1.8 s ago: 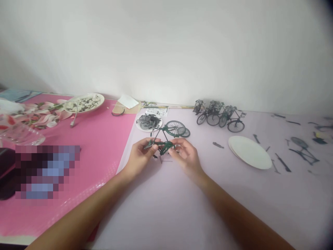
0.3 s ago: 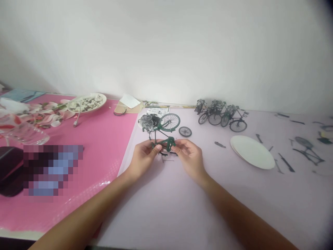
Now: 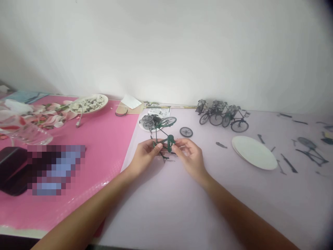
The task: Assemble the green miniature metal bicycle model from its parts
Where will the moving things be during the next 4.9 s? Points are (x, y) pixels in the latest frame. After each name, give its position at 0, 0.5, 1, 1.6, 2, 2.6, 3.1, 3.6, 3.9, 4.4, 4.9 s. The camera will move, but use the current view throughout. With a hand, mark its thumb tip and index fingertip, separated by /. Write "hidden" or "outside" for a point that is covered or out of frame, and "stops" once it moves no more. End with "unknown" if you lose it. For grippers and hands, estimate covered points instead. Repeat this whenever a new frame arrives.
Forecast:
green miniature bicycle frame: (162, 135) (159, 132) (154, 129) (154, 130) (148, 123) (146, 123) (148, 124) (150, 127) (153, 129) (142, 122) (144, 123)
thin silver metal rod: (171, 161) (171, 161) (171, 161) (171, 161) (171, 161) (171, 161) hidden hidden hidden hidden (187, 135)
left hand: (164, 143)/(166, 141) (161, 140)/(161, 139) (156, 136)/(157, 136) (157, 137)/(159, 137) (149, 130)/(150, 130) (148, 129)/(149, 129) (150, 131)/(151, 131) (152, 133)/(154, 133) (155, 135)/(157, 135) (142, 127)/(144, 127) (145, 130)/(146, 128)
right hand: (174, 146)/(175, 143) (184, 138)/(183, 136) (182, 143)/(178, 144) (181, 142)/(179, 144) (185, 141)/(182, 143) (168, 168)/(169, 156) (175, 151)/(175, 156) (175, 148)/(170, 150) (177, 146)/(178, 142) (191, 133)/(195, 134) (187, 135)/(191, 135)

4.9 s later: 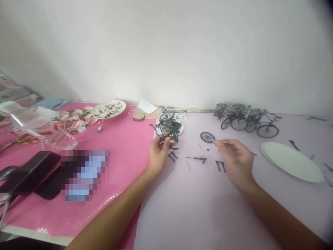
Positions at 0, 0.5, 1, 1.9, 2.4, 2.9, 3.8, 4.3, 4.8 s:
green miniature bicycle frame: (169, 129) (174, 133) (171, 131) (172, 130) (172, 130) (172, 131) (172, 129) (168, 129) (168, 128)
thin silver metal rod: (214, 142) (207, 158) (200, 174) stops
tiny black sprocket: (208, 149) (208, 149) (208, 149) (210, 150) (216, 143) (216, 143) hidden hidden hidden
left hand: (171, 136)/(169, 134) (179, 140)/(177, 140) (175, 137)/(172, 136) (175, 138)/(172, 137) (175, 138)/(172, 137) (173, 137)/(172, 137) (173, 136)/(171, 137) (171, 134)/(169, 135) (170, 133)/(168, 134)
right hand: (217, 142)/(220, 143) (197, 165)/(196, 166) (210, 147)/(207, 137) (210, 149)/(209, 150) (218, 144)/(215, 144) (219, 144)/(214, 144) (213, 148)/(213, 145) unknown

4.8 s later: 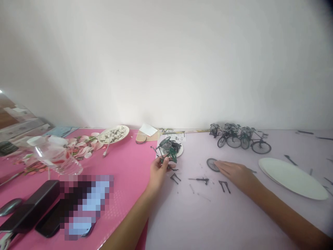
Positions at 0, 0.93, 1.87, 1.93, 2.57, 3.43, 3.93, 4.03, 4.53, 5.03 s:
green miniature bicycle frame: (169, 151) (169, 151) (169, 153) (170, 152) (172, 154) (178, 160) (178, 160) (179, 160) (180, 160) (182, 162)
black spoked miniature wheel: (214, 165) (214, 165) (218, 163) (218, 164) (202, 160) (192, 166) (191, 166) (191, 166) (192, 167) (194, 171)
left hand: (170, 156)/(168, 156) (170, 158)/(170, 158) (171, 160)/(171, 159) (171, 160)/(171, 159) (174, 163)/(175, 161) (182, 169)/(184, 166) (182, 168)/(184, 166) (183, 169)/(184, 166) (184, 169)/(186, 167) (185, 169)/(187, 169)

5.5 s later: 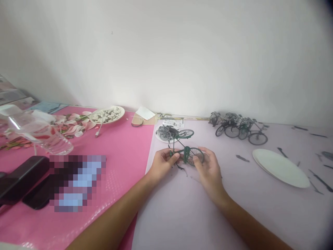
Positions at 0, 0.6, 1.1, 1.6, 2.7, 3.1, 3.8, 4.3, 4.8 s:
green miniature bicycle frame: (179, 146) (178, 145) (178, 145) (178, 145) (177, 146) (177, 145) (172, 142) stops
black spoked miniature wheel: (195, 157) (187, 160) (187, 160) (187, 160) (186, 161) (185, 160) (182, 152) stops
thin silver metal rod: (195, 181) (195, 181) (195, 181) (195, 181) (195, 181) (195, 181) (188, 174) (183, 170) (179, 168)
left hand: (182, 153)/(181, 153) (181, 153)/(180, 150) (185, 160)/(184, 152) (185, 161)/(183, 153) (185, 160)/(184, 153) (183, 156)/(185, 155) (178, 149)/(178, 149) stops
right hand: (195, 155)/(198, 148) (189, 160)/(192, 154) (190, 158)/(192, 152) (189, 158)/(192, 154) (190, 157)/(189, 152) (188, 159)/(189, 152) (192, 180)/(194, 182) (188, 173)/(186, 176) (185, 170)/(181, 169)

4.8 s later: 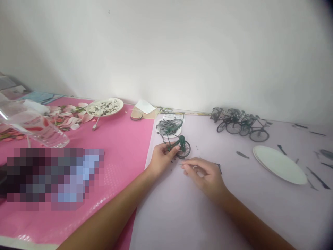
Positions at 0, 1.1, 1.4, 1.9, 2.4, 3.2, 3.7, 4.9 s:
green miniature bicycle frame: (174, 137) (178, 140) (178, 140) (179, 140) (180, 142) (180, 141) (172, 134) (162, 129)
black spoked miniature wheel: (184, 149) (187, 152) (187, 152) (187, 152) (187, 154) (187, 153) (182, 146) (169, 139)
thin silver metal rod: (181, 164) (187, 157) (187, 157) (188, 156) hidden hidden hidden hidden
small black screwdriver: hidden hidden hidden hidden hidden hidden (195, 160) (208, 151)
left hand: (181, 145)/(181, 145) (185, 150)/(185, 149) (185, 150)/(184, 149) (186, 151)/(185, 150) (189, 155)/(187, 150) (191, 160)/(188, 150) (182, 149)/(175, 140) (172, 140)/(164, 134)
right hand: (186, 166)/(182, 164) (189, 159)/(188, 159) (189, 159)/(189, 158) (190, 158)/(190, 156) (190, 158)/(193, 155) (191, 157)/(192, 154) (214, 144)/(212, 145) (211, 151)/(211, 152)

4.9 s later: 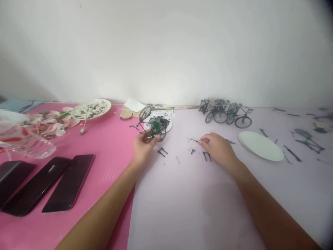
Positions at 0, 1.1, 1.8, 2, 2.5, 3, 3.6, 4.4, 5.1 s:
green miniature bicycle frame: (151, 125) (163, 132) (168, 135) (169, 134) (174, 136) stops
black spoked miniature wheel: (159, 134) (173, 141) (178, 144) (177, 145) (174, 147) (170, 147) stops
left hand: (162, 135)/(155, 130) (175, 144)/(168, 136) (181, 149)/(175, 142) (180, 150)/(175, 142) (179, 152)/(178, 144) (176, 152)/(175, 144) (177, 152)/(174, 143) (176, 154)/(176, 142) (176, 153)/(176, 152)
right hand: (200, 141)/(200, 142) (183, 151)/(183, 153) (185, 151)/(182, 152) (185, 151)/(184, 152) (185, 149)/(191, 160) (184, 149)/(188, 160) (182, 151)/(182, 151) (182, 150)/(181, 149) (182, 151)/(180, 152)

